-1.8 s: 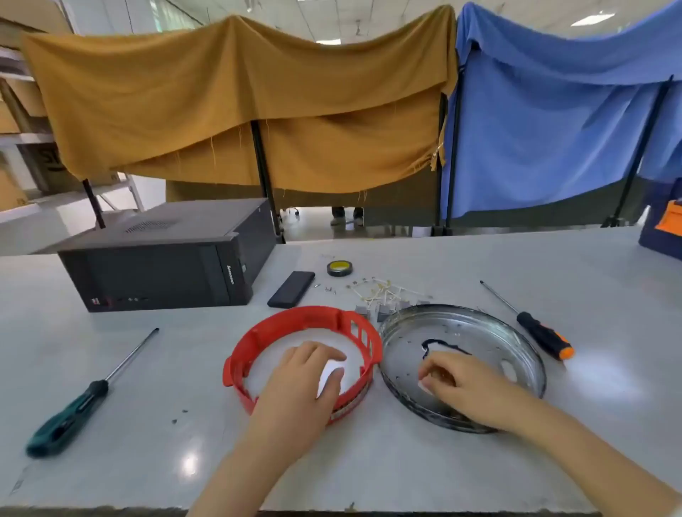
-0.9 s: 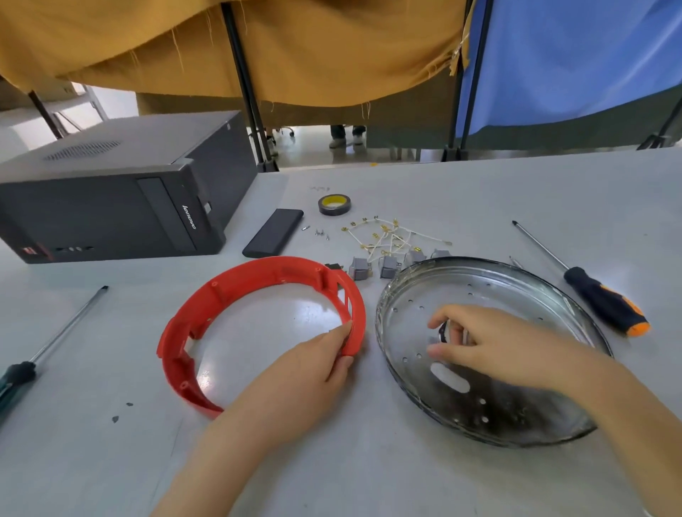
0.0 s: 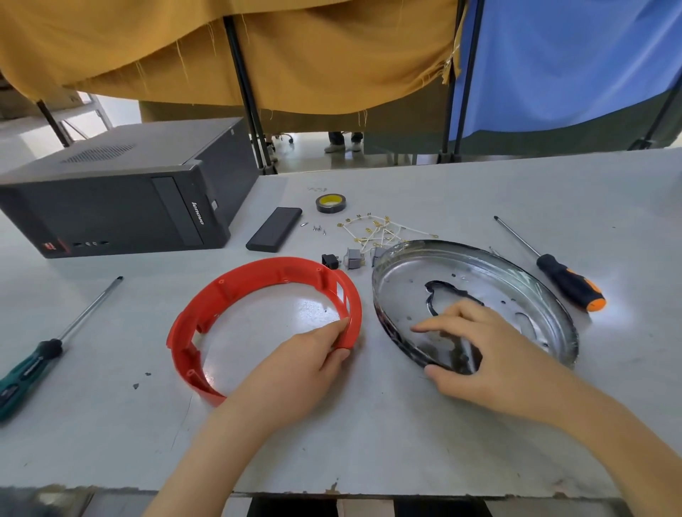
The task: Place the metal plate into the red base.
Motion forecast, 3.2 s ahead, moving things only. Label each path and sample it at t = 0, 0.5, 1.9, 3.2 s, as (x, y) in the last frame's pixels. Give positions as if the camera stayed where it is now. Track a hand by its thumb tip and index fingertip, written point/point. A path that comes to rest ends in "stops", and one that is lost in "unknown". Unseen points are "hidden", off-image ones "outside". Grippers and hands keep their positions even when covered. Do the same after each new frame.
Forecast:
red plastic ring base: (265, 332) (319, 322) (395, 342) (381, 326)
round perforated metal plate: (474, 311) (453, 303) (404, 304) (402, 262)
left hand: (346, 341)/(352, 334) (396, 372)/(400, 349) (298, 290)/(299, 285) (303, 276)/(317, 277)
right hand: (422, 372)/(408, 335) (414, 359)/(394, 321) (373, 334)/(354, 307) (379, 297)/(387, 301)

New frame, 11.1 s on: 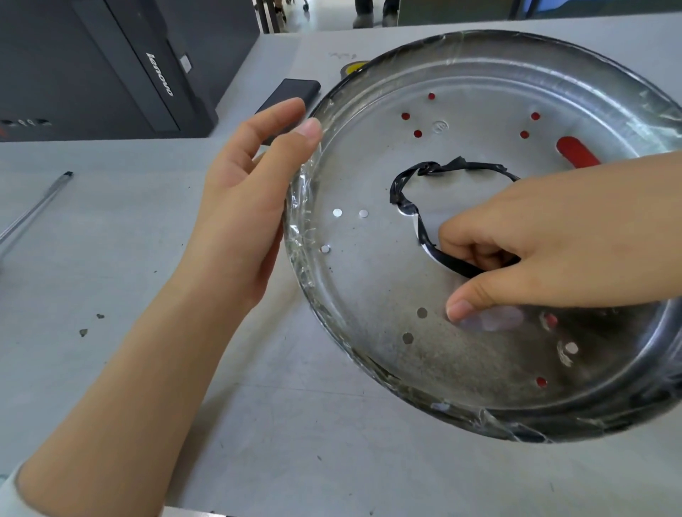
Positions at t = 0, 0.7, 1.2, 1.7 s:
red plastic ring base: hidden (435, 268) (441, 276) (449, 268)
round perforated metal plate: hidden (483, 247) (485, 221) (526, 167)

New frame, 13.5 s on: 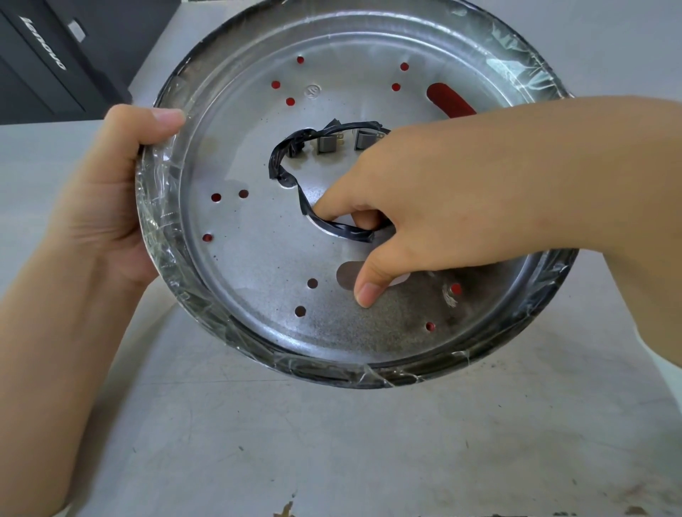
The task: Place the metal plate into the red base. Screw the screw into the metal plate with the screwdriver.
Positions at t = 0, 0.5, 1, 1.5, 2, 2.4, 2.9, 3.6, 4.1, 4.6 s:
red plastic ring base: hidden hidden hidden (367, 249) (388, 270) stops
round perforated metal plate: hidden hidden (358, 204) (352, 208) (384, 224) stops
black and orange screwdriver: hidden hidden (638, 157) (638, 157) (638, 157) (638, 157) (630, 146) (590, 76) (335, 46) outside

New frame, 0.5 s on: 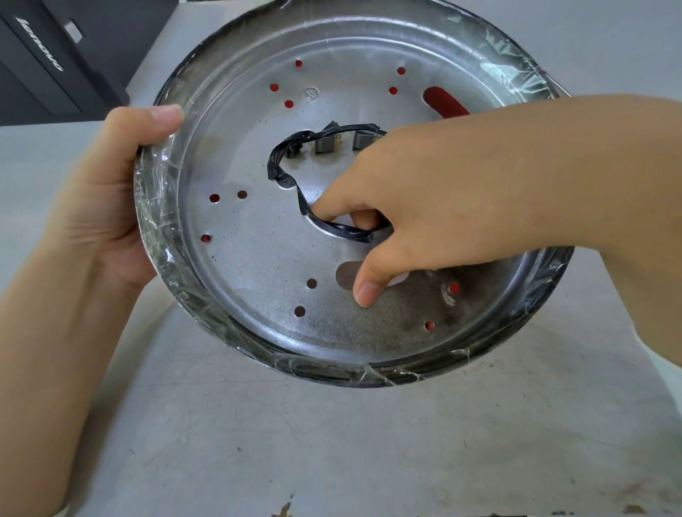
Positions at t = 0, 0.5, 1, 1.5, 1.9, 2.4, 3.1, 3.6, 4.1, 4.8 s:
red plastic ring base: hidden hidden (364, 250) (385, 271) (385, 271) (385, 271) (385, 271) (385, 271) (385, 271) hidden
round perforated metal plate: hidden (355, 205) (349, 209) (382, 224) stops
black and orange screwdriver: hidden (636, 156) (636, 156) (636, 156) (636, 156) (627, 145) (586, 76) (329, 47) outside outside

